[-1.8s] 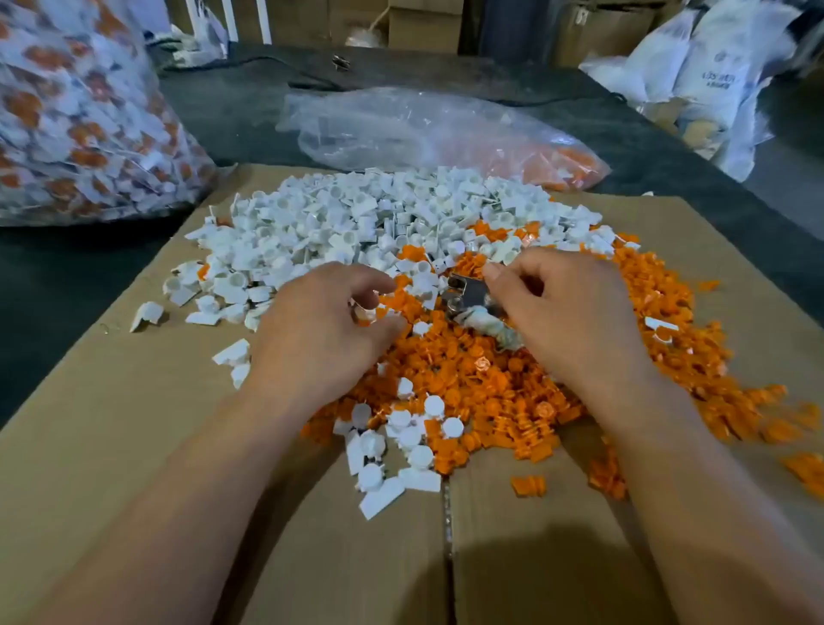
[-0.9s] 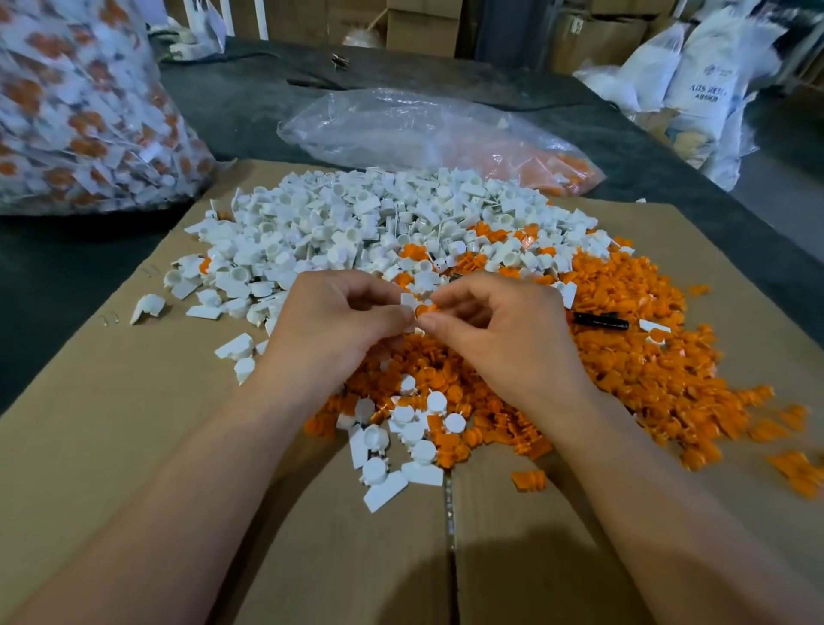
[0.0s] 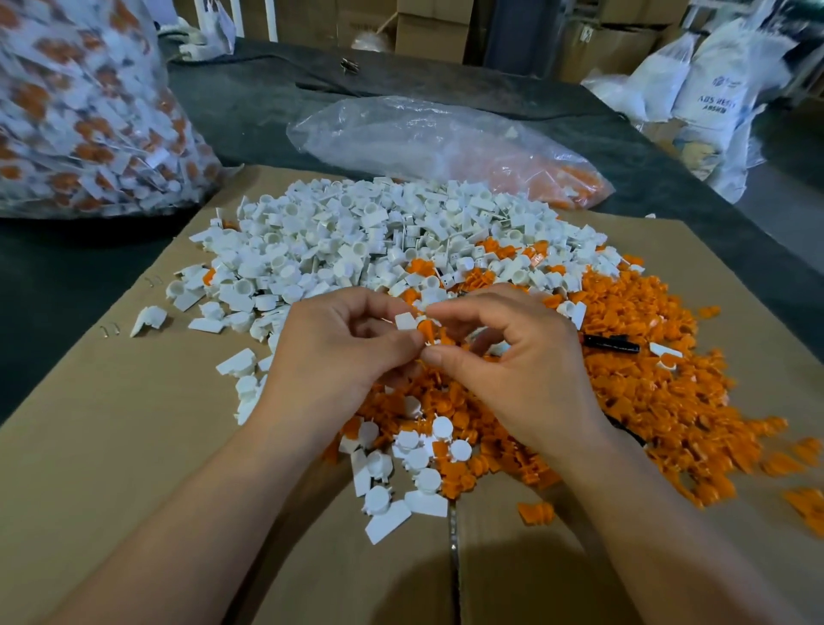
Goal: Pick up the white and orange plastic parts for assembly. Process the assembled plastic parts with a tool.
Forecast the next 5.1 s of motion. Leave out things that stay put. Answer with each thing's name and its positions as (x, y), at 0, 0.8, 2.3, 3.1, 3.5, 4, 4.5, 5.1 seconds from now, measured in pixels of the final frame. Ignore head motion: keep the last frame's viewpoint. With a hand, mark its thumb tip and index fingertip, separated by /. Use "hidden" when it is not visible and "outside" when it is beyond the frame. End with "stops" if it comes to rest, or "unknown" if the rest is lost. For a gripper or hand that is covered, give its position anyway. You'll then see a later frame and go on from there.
pliers with taped red and black handles: (507, 335) (507, 335) (507, 335) (507, 335) (507, 335) (514, 341) (568, 253) (499, 295)
white plastic part: (407, 323) (412, 332) (414, 330) (413, 334) (394, 317) (396, 318) (388, 302) (380, 279)
orange plastic part: (426, 330) (428, 339) (431, 340) (430, 344) (411, 324) (415, 325) (405, 304) (398, 276)
left hand: (422, 334)/(421, 319) (424, 353)/(419, 348) (427, 351)/(418, 340) (432, 353)/(422, 343) (409, 339)/(403, 331) (412, 339)/(402, 328) (405, 318)/(394, 307) (401, 290)/(390, 282)
right hand: (417, 349)/(417, 299) (426, 351)/(415, 310) (424, 349)/(420, 309) (422, 355)/(422, 298) (523, 353)/(523, 297) (516, 390)/(530, 310) (558, 298)/(555, 290) (487, 319)/(495, 269)

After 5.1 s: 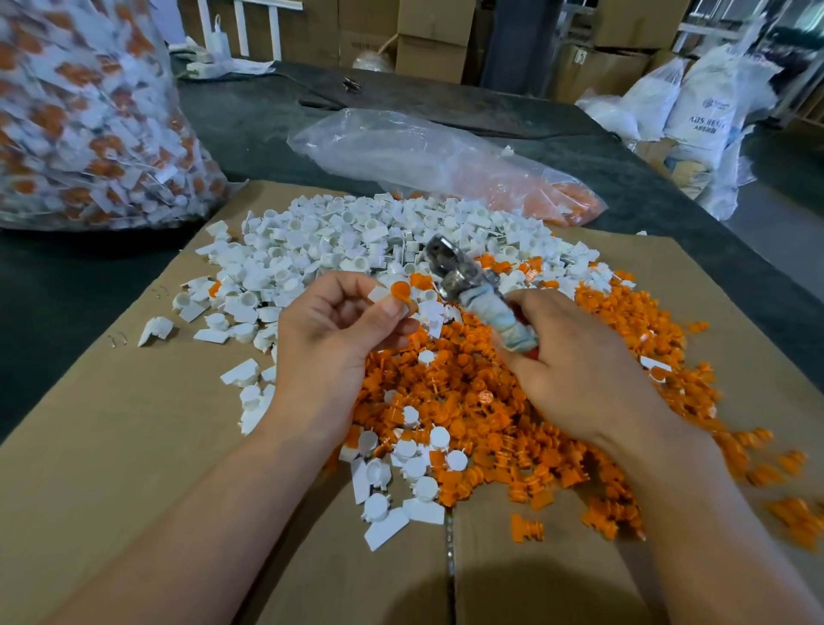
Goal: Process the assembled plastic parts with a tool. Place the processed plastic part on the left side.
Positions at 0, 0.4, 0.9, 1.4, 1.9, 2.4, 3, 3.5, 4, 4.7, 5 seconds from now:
pliers with taped red and black handles: (496, 309) (477, 330) (476, 333) (462, 339) (456, 341) (452, 341) (515, 297) (518, 299) (530, 315) (509, 324) (511, 331)
white plastic part: (384, 294) (387, 293) (388, 291) (375, 291) (372, 295) (373, 295) (199, 292) (151, 360) stops
orange plastic part: (400, 291) (405, 293) (405, 289) (391, 292) (386, 295) (387, 294) (214, 280) (169, 358) stops
left hand: (402, 303)/(392, 296) (406, 306)/(397, 299) (405, 301)/(400, 293) (390, 297)/(388, 295) (383, 299)/(385, 299) (387, 302)/(385, 298) (242, 288)/(255, 284) (306, 266)/(317, 271) (356, 308)/(348, 302) (354, 315)/(363, 316) (347, 318)/(370, 313)
right hand: (484, 332)/(492, 284) (469, 347)/(471, 304) (461, 347)/(473, 329) (441, 361)/(462, 349) (444, 367)/(459, 350) (441, 366)/(468, 347) (480, 318)/(519, 313) (490, 321)/(531, 304) (498, 342)/(554, 311) (480, 346)/(524, 296) (492, 323)/(524, 287)

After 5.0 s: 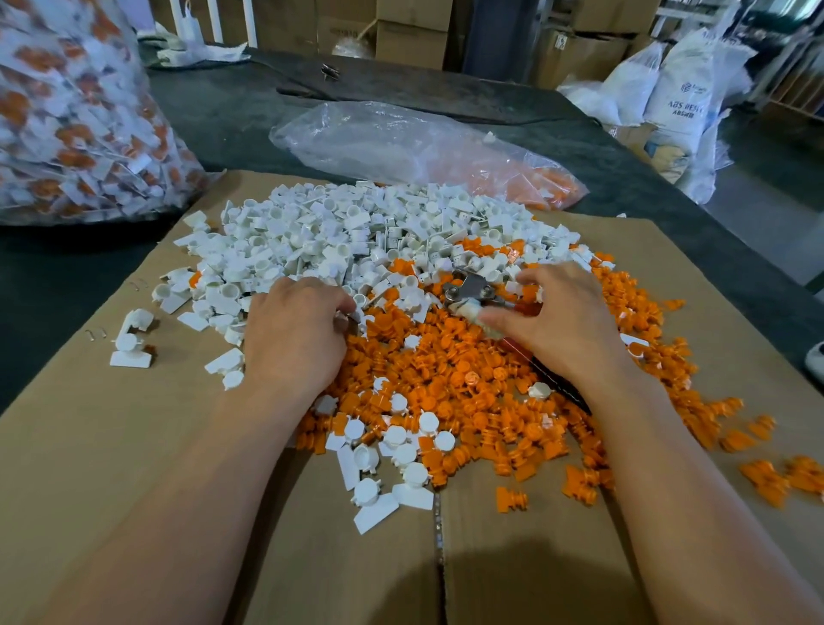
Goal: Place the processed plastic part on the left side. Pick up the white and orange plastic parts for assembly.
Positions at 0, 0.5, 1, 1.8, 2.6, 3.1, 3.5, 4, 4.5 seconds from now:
white plastic part: hidden (362, 279) (371, 284) (413, 296) (415, 301) (410, 303) (409, 309) (403, 312) (401, 310)
orange plastic part: hidden hidden hidden (442, 301) (430, 301) (427, 306) (423, 315) (419, 320) (416, 319)
left hand: (331, 305)/(354, 300) (339, 265)/(366, 252) (377, 303)/(387, 255) (425, 321)/(422, 279) (437, 333)/(432, 286) (431, 330)/(438, 286) (425, 327)/(439, 302) (416, 329)/(411, 312) (420, 332)/(411, 313)
right hand: (475, 305)/(506, 269) (408, 336)/(390, 316) (422, 326)/(402, 298) (437, 298)/(434, 284) (424, 305)/(422, 270) (428, 311)/(419, 268) (421, 320)/(413, 281) (416, 327)/(411, 295) (413, 329)/(407, 295)

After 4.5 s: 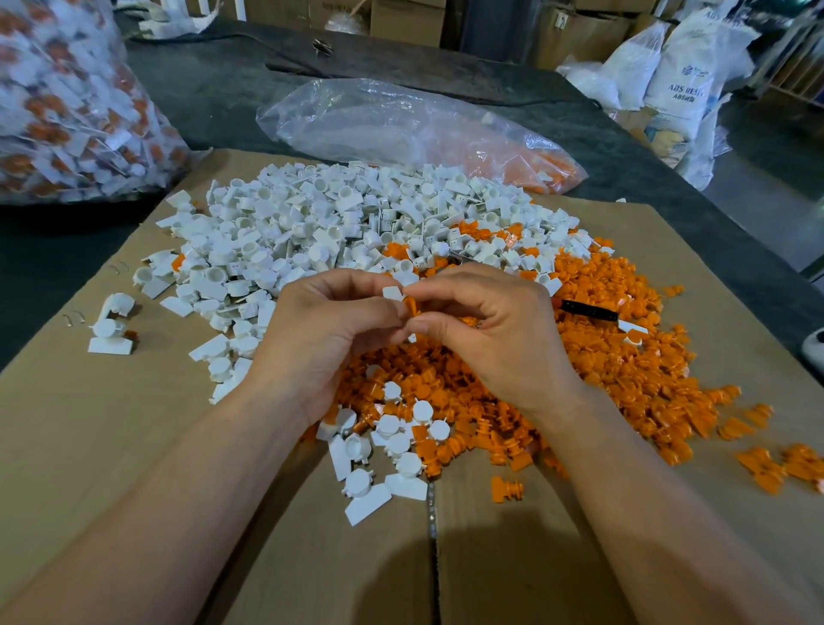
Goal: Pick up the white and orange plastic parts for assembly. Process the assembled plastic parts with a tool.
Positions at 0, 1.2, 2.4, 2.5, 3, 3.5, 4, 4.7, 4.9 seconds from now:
pliers with taped red and black handles: (494, 299) (494, 299) (494, 299) (494, 299) (494, 303) (519, 249) (477, 266) (450, 290) (449, 292)
white plastic part: (394, 295) (399, 302) (392, 291) (387, 288) (386, 286) (378, 269) (362, 251) stops
orange plastic part: (411, 304) (412, 301) (408, 298) (402, 296) (403, 294) (394, 273) (379, 250) stops
left hand: (414, 317)/(405, 298) (411, 314)/(398, 307) (409, 311)/(395, 306) (407, 307)/(389, 300) (403, 301)/(386, 301) (395, 282)/(384, 281) (379, 257)/(366, 258) stops
right hand: (407, 315)/(400, 279) (413, 316)/(407, 266) (441, 297)/(453, 245) (488, 293)/(503, 248) (485, 345)/(519, 288) (535, 292)/(531, 250) (463, 289)/(476, 265) (438, 311)/(453, 290) (434, 315)/(453, 304)

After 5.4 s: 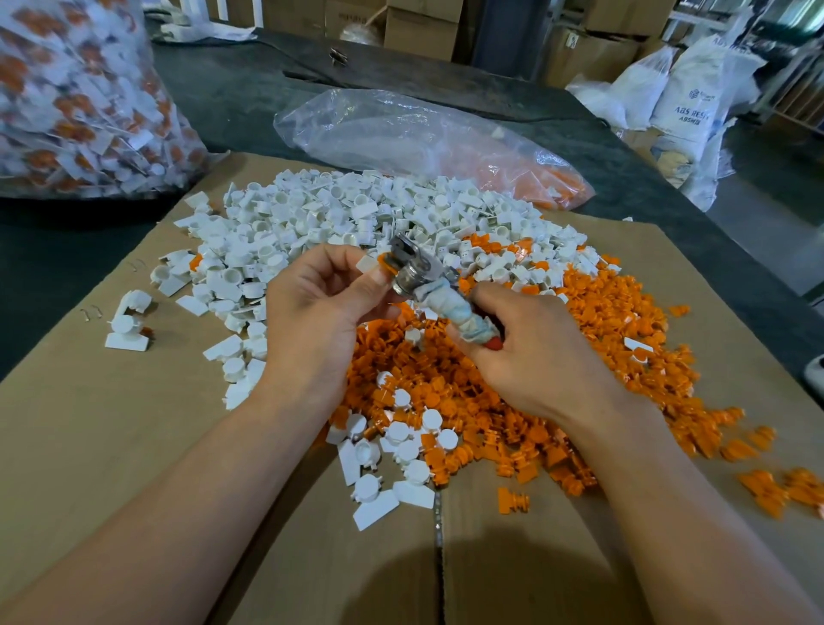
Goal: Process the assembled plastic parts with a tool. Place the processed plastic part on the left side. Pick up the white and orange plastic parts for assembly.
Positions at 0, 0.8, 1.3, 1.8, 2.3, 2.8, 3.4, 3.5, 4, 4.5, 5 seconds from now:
pliers with taped red and black handles: (457, 307) (451, 309) (509, 289) (514, 297) (512, 303) (501, 313) stops
white plastic part: (368, 263) (365, 263) (256, 235) (136, 305) (148, 308) stops
orange plastic part: (385, 263) (382, 265) (241, 232) (148, 302) stops
white plastic part: hidden hidden hidden hidden hidden hidden hidden hidden (399, 296) (401, 296) (415, 301)
orange plastic part: hidden hidden hidden hidden hidden hidden hidden hidden hidden (480, 299) (458, 299)
left hand: (385, 270)/(380, 270) (383, 269)/(377, 269) (254, 238)/(270, 251) (209, 256)/(217, 267) (354, 280)/(366, 274) (352, 286)/(351, 254) (336, 293)/(349, 288) (334, 284)/(350, 265) (412, 294)/(423, 276) (417, 297)/(402, 298) (420, 312)/(417, 307)
right hand: (441, 332)/(462, 330) (442, 337)/(465, 331) (486, 312)/(532, 295) (490, 321)/(535, 288) (482, 330)/(534, 292) (468, 335)/(514, 288) (487, 279)/(499, 266) (485, 281)/(492, 274) (453, 335)/(459, 325) (471, 297)/(457, 283) (447, 302)/(463, 285)

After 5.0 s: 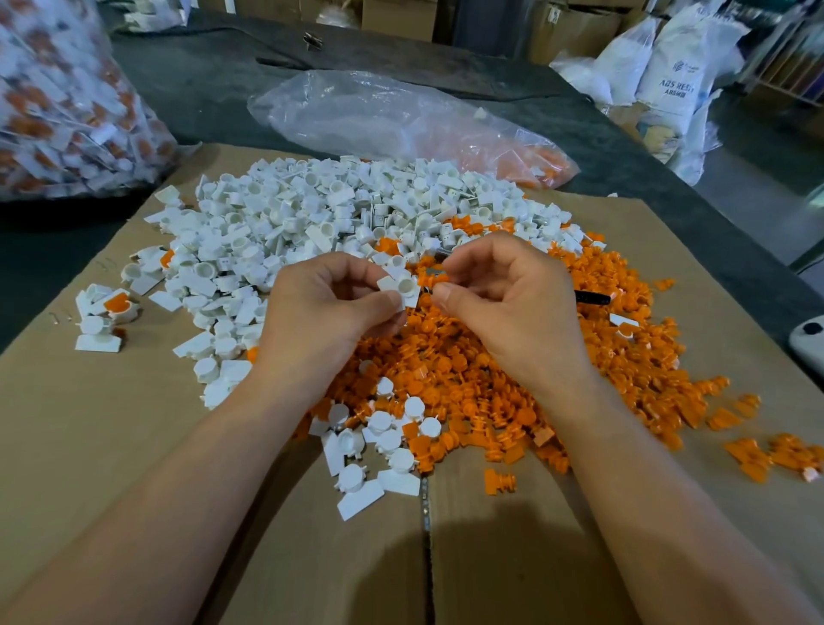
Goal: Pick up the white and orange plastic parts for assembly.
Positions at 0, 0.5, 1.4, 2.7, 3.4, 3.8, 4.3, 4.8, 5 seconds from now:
white plastic part: (393, 286) (402, 289) (406, 297) stops
orange plastic part: (435, 282) (421, 291) (421, 299) (415, 300) (414, 302) (414, 306) stops
left hand: (399, 298)/(395, 292) (408, 302)/(408, 295) (413, 301)/(418, 297) (412, 318)/(410, 313) (409, 316)/(405, 307) (412, 318)/(406, 310) stops
right hand: (425, 286)/(439, 267) (418, 291)/(432, 280) (414, 298)/(419, 299) (407, 317)/(404, 251) (410, 327)/(403, 260) (408, 321)/(402, 266) (406, 329)/(421, 260) (408, 325)/(410, 276) (403, 333)/(410, 284)

